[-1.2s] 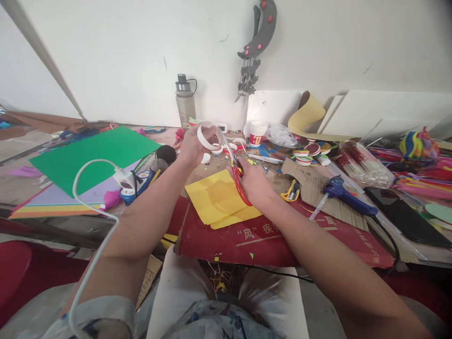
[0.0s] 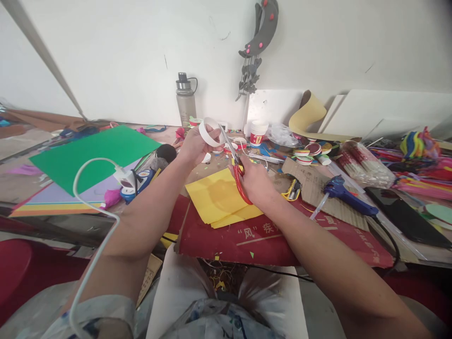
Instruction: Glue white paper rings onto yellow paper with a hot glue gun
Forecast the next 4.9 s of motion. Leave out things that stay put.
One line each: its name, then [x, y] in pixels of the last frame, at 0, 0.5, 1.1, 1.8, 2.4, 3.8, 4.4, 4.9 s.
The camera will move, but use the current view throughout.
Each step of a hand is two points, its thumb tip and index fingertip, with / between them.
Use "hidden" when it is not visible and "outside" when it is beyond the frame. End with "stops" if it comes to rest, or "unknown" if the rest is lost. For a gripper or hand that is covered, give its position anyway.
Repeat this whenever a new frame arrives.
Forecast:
thin white paper trimming: hidden [247, 154] [258, 167] [262, 166] [264, 170] [263, 174] [268, 173] [264, 176]

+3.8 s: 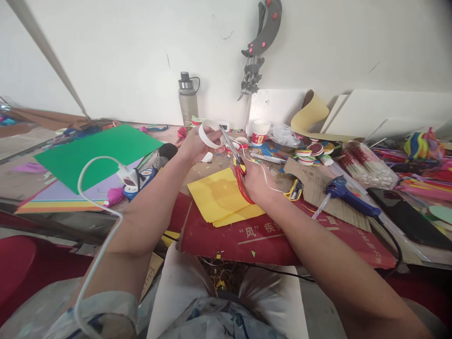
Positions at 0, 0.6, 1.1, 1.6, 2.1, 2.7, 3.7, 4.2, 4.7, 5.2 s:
thin white paper trimming: [265, 173] [270, 173] [266, 176] [265, 184] [267, 185] [265, 187] [249, 202] stops

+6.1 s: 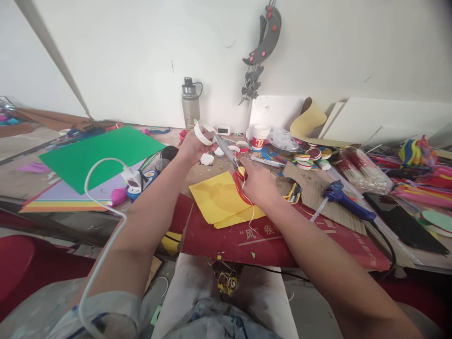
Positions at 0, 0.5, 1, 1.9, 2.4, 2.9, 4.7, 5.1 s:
red and yellow scissors: [236, 167] [233, 233] [251, 192] [259, 179] stops
white paper ring: [204, 134] [194, 128] [193, 125] [207, 135] [208, 136] [223, 146] [234, 165] [221, 185]
thin white paper trimming: [251, 208] [259, 254] [266, 248] [238, 234] hidden hidden hidden hidden
left hand: [221, 130]/[211, 134] [210, 128]/[205, 123] [208, 127]/[202, 123] [222, 139]/[216, 138] [225, 133]/[219, 139] [234, 147]/[228, 153] [210, 129]/[208, 139] [200, 141]/[200, 144]
right hand: [236, 172]/[237, 163] [249, 226]/[230, 215] [261, 199]/[251, 184] [252, 249]/[250, 247] [210, 242]/[216, 223] [239, 146]/[240, 145] [228, 172]/[232, 157] [219, 194]/[221, 176]

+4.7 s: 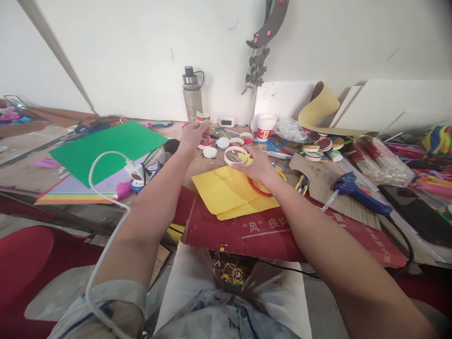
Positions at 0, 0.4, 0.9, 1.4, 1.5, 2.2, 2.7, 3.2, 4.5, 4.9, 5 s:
white paper ring: [237, 156] [224, 177] stops
white paper ring: hidden hidden hidden hidden hidden [247, 129] [255, 140] [245, 144] [247, 133] stops
left hand: [212, 119]/[210, 130] [202, 133]/[202, 137] [195, 147]/[199, 145] [197, 141]/[198, 141] [197, 137]/[199, 137] [245, 129]/[241, 138] [248, 133]/[241, 137] [250, 136]/[240, 142] [239, 133]/[239, 135] stops
right hand: [231, 164]/[236, 149] [222, 187]/[224, 168] [224, 174]/[227, 167] [226, 172]/[229, 164] [227, 170]/[230, 162] [260, 131]/[255, 137] [250, 134]/[254, 151] [236, 152]/[244, 157] [252, 136]/[259, 135] [241, 147]/[258, 124] [240, 146]/[256, 124]

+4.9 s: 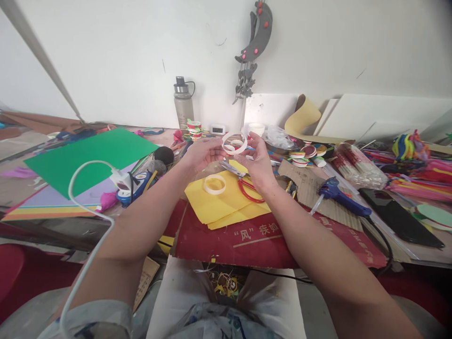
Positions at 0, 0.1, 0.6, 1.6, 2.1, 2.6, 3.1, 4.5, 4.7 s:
red and yellow scissors: [244, 181] [244, 181] [244, 181] [244, 181] [244, 181] [244, 181] [244, 176] hidden [265, 165]
white paper ring: [215, 184] [215, 184] [215, 184] [234, 152] [227, 151] [197, 143] [199, 145] [199, 136] [212, 176]
white paper ring: [234, 142] [234, 142] [227, 138] [240, 152] [231, 149] [198, 142] [200, 145] [202, 135] [213, 174]
large yellow paper sheet: [220, 198] [220, 198] [220, 198] [220, 198] [220, 198] [220, 198] [220, 198] [262, 146] [263, 142]
left hand: [225, 141]/[226, 143] [225, 142]/[226, 143] [221, 137]/[219, 137] [229, 142]/[227, 149] [226, 149]/[220, 151] [195, 141]/[194, 144] [196, 144]/[196, 146] [201, 139]/[200, 142] [214, 168]/[213, 167]
right hand: [231, 155]/[247, 134] [231, 155]/[245, 134] [225, 160]/[234, 147] [232, 162]/[242, 139] [230, 161]/[240, 139] [247, 186]/[247, 178] [249, 186]/[248, 172] [298, 141]/[292, 142] unknown

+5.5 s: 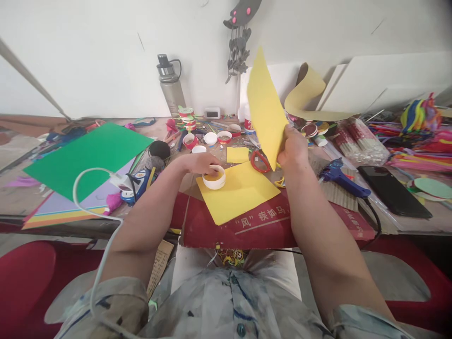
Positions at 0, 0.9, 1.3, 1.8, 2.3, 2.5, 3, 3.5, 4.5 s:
white paper ring: [214, 177] [195, 160] [196, 166] [193, 144] [196, 142] [199, 146] [203, 146] [203, 146] [221, 151]
white paper ring: [214, 175] [194, 159] [196, 164] [193, 143] [197, 141] [201, 145] [205, 144] [204, 144] [221, 150]
large yellow paper sheet: [266, 108] [223, 191] [223, 197] stops
small yellow paper square: [237, 154] [237, 154] [237, 154] [237, 153] [224, 151] [221, 169] [226, 180] stops
left hand: [214, 175]/[214, 175] [199, 160]/[189, 162] [206, 162]/[200, 167] [199, 137]/[198, 141] [200, 132]/[195, 138] [204, 134]/[200, 140] [208, 136]/[205, 141] [209, 137]/[205, 141] [220, 131]/[221, 141]
right hand: [287, 123]/[276, 123] [243, 161]/[244, 165] [246, 152]/[247, 155] [239, 159]/[242, 143] [223, 150]/[227, 142] [220, 163]/[222, 159] [219, 172]/[224, 171] [215, 167]/[222, 166] [218, 158]/[219, 146]

